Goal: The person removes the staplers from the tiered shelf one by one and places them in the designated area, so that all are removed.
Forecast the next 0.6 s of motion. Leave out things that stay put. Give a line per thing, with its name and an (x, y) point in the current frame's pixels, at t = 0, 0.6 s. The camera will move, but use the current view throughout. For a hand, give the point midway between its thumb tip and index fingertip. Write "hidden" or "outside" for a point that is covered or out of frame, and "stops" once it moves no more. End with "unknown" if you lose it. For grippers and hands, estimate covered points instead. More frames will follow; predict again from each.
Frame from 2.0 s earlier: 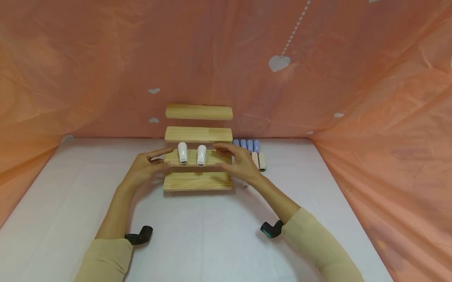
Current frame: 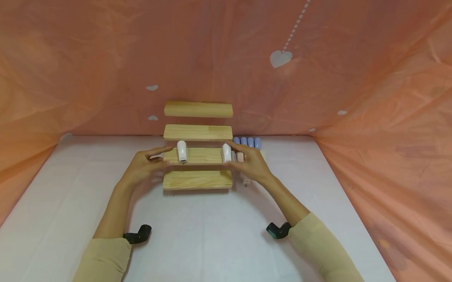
small white stapler: (227, 154) (242, 158)
right hand: (223, 153) (238, 158)

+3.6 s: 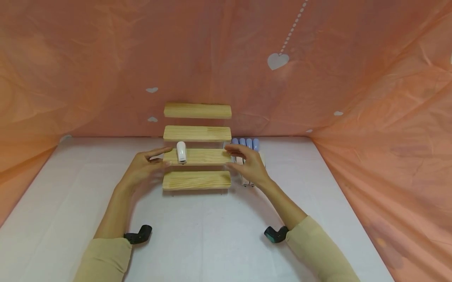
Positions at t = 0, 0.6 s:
right hand: (223, 156) (197, 153)

